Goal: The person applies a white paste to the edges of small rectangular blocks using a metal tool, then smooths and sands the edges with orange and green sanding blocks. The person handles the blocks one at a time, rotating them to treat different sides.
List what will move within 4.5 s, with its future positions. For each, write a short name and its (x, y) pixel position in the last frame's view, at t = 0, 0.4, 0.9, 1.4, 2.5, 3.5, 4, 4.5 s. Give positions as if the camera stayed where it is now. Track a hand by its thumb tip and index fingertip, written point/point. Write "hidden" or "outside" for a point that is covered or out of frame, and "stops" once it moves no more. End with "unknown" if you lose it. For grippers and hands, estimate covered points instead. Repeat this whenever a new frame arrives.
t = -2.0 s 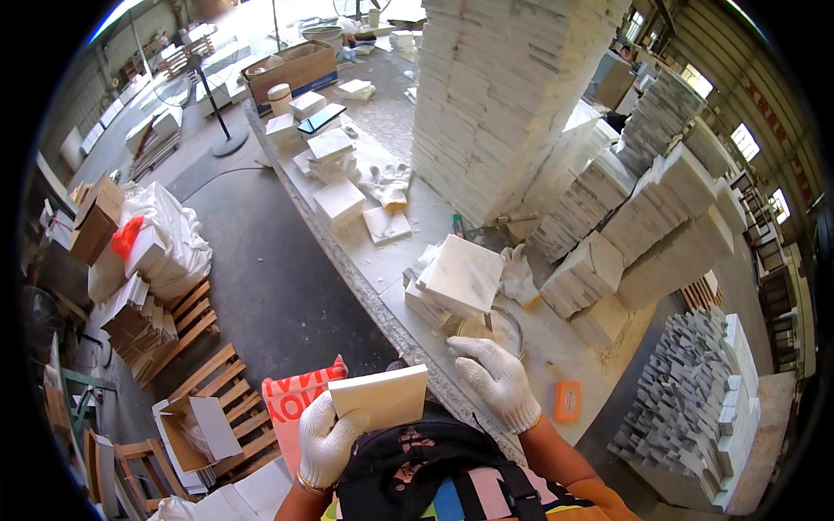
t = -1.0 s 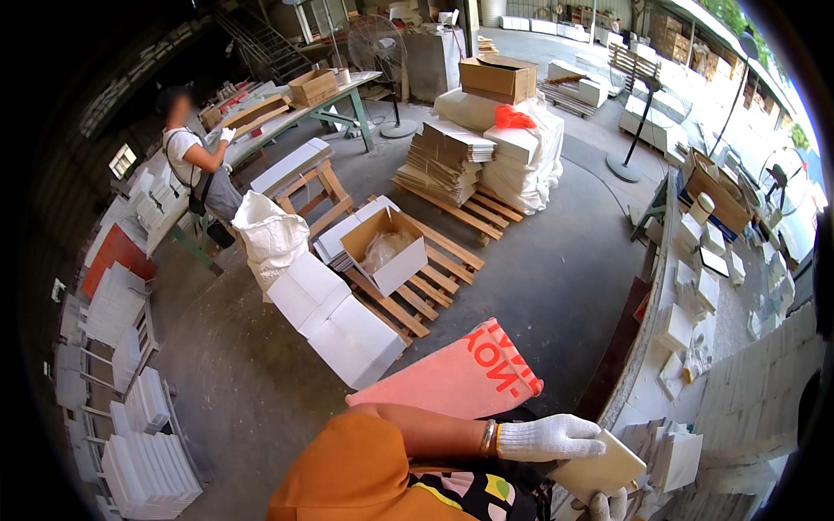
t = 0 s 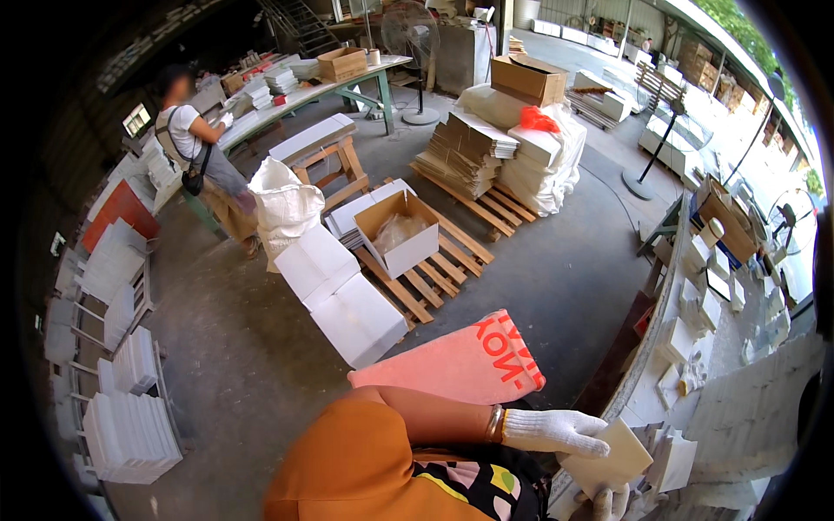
cream-white square marble tile: (607, 458) (624, 461) (712, 397) (710, 433) (714, 498) outside stops
grey-veined white square marble tile: (676, 462) (676, 462) (676, 462) (676, 462) (676, 462) (676, 462) (676, 462) (683, 442)
left hand: (601, 449)/(611, 444) (633, 452)/(639, 452) (735, 375)/(731, 381) (741, 412)/(729, 424) (758, 430)/(753, 436) (734, 432)/(741, 434) stops
right hand: (604, 489)/(605, 480) (636, 487)/(639, 474) (696, 448)/(701, 442) (731, 451)/(722, 453) (735, 501)/(724, 505) outside outside (707, 520)/outside

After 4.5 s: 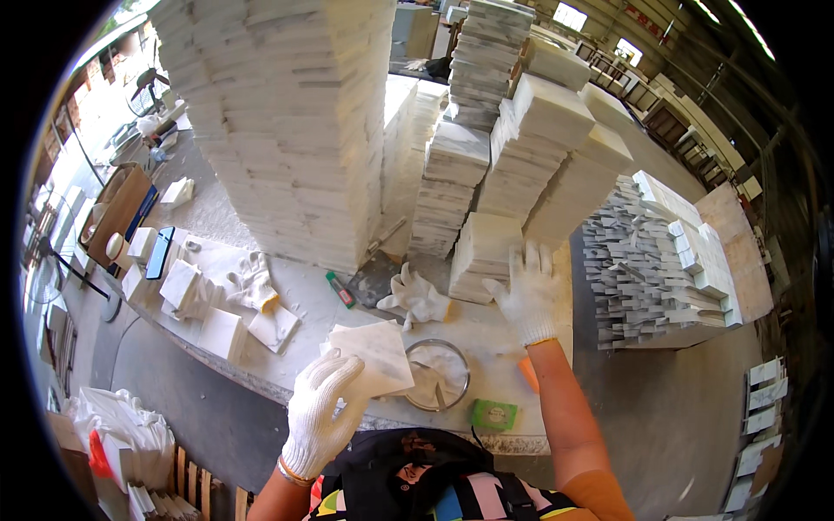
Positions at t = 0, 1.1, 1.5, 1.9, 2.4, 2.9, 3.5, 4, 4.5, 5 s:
grey-veined white square marble tile: (371, 359) (380, 370) (405, 382) (424, 395) (447, 406) (477, 388) (482, 388) (488, 411) (478, 405) (510, 382)
left hand: (358, 397)/(354, 364) (364, 424)/(334, 348) (374, 432)/(347, 353) (384, 423)/(378, 376) (436, 421)/(440, 391) (473, 399)/(476, 376) (471, 400)/(478, 383) (464, 381)/(478, 387) (462, 386)/(473, 381) (485, 406)/(490, 392)
right hand: (493, 281)/(511, 249) (402, 380)/(399, 374) (426, 396)/(421, 385) (456, 411)/(446, 400) (490, 397)/(476, 383) (514, 436)/(529, 383) (518, 408)/(503, 392) (535, 403)/(513, 398) (520, 415)/(500, 405) (536, 405)/(526, 385)

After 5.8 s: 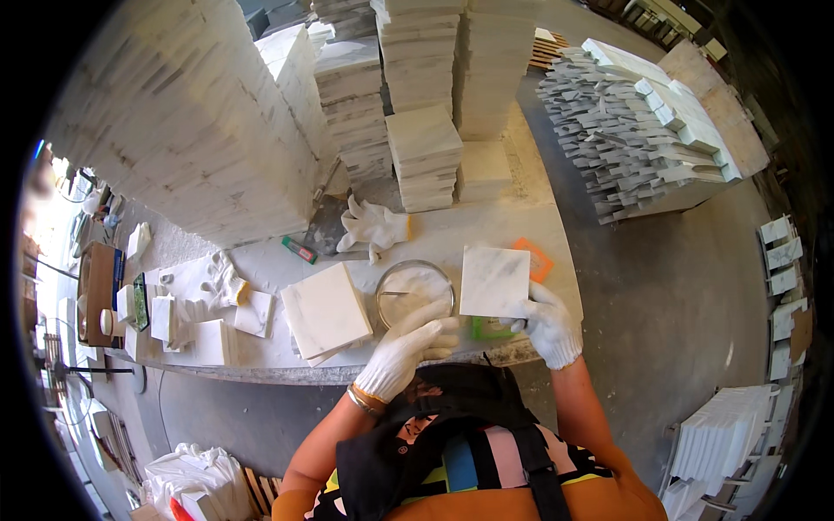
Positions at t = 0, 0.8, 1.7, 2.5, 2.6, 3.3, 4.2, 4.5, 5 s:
grey-veined white square marble tile: (495, 281) (469, 313) (448, 322) (450, 311) (450, 311) (452, 333) (451, 335) (450, 335) (425, 370)
left hand: (436, 323)/(446, 307) (441, 333)/(452, 337) (417, 336)/(436, 348) (445, 360)/(416, 297) (444, 358)/(416, 297) (429, 339)/(437, 307) (432, 340)/(442, 308) (431, 339)/(442, 309) (416, 364)/(426, 346)
right hand: (522, 303)/(507, 286) (506, 332)/(490, 309) (489, 332)/(464, 323) (485, 335)/(474, 306) (485, 335)/(474, 306) (483, 347)/(475, 319) (511, 284)/(491, 281) (509, 286)/(490, 282) (456, 317)/(448, 303)

